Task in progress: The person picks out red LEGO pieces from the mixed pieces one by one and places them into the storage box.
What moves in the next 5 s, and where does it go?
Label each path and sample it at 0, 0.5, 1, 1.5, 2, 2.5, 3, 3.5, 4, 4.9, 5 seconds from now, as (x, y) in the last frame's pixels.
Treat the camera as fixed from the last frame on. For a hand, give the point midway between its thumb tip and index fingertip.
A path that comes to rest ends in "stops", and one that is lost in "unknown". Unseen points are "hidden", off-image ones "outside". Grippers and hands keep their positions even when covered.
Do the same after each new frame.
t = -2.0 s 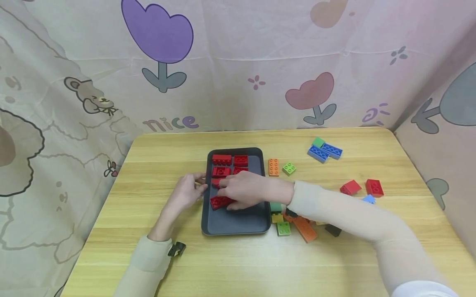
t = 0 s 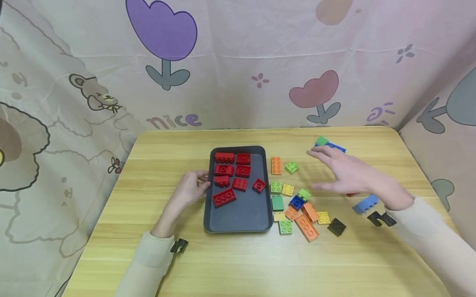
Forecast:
red 2x3 LEGO brick: (352, 192) (352, 192) (352, 192) (352, 192) (353, 187) (353, 187) (351, 184) (337, 180) (317, 179) (286, 180) (282, 180)
right hand: (307, 169) (326, 168) (337, 178) (339, 186) (343, 190) (344, 192) (342, 189) (326, 186) (308, 184) (276, 186) (273, 188)

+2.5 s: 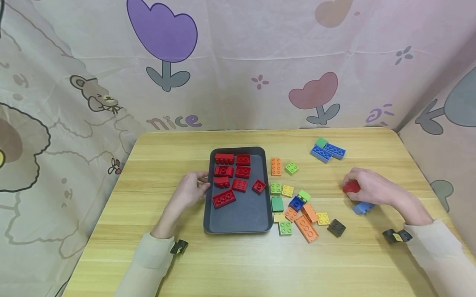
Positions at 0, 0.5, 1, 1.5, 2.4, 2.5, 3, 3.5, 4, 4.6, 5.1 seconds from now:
red 2x3 LEGO brick: (352, 187) (350, 184) (336, 181) (316, 179) (285, 180) (282, 181) (265, 189) (256, 197) (249, 201) stops
right hand: (344, 193) (342, 190) (326, 187) (308, 185) (276, 187) (273, 188) (256, 195) (246, 204) (241, 210) stops

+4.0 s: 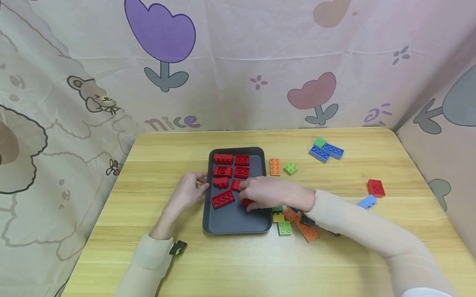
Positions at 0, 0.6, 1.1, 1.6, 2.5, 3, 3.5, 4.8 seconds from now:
right hand: (240, 210) (237, 212) (238, 212) (237, 211) (251, 192) (266, 179) (281, 177) (342, 164)

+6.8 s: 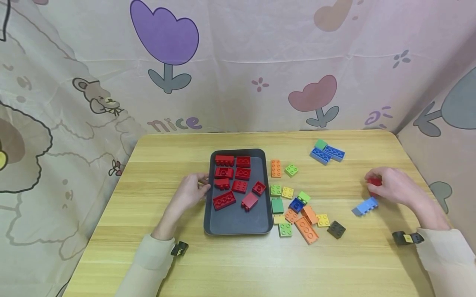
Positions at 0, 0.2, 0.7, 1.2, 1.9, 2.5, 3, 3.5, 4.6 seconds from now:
red 2x3 LEGO brick: (375, 181) (372, 179) (358, 174) (334, 174) (306, 179) (284, 185) (264, 193) (249, 204) hidden
right hand: (366, 184) (364, 181) (349, 177) (324, 178) (296, 184) (273, 190) (255, 197) (242, 207) (221, 229)

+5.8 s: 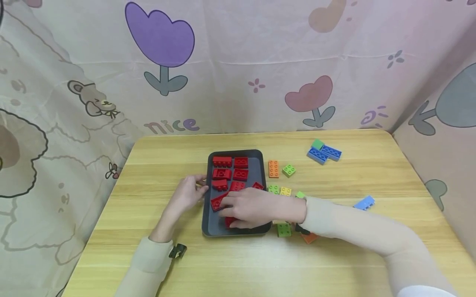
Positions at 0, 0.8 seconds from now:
right hand: (219, 225) (243, 197)

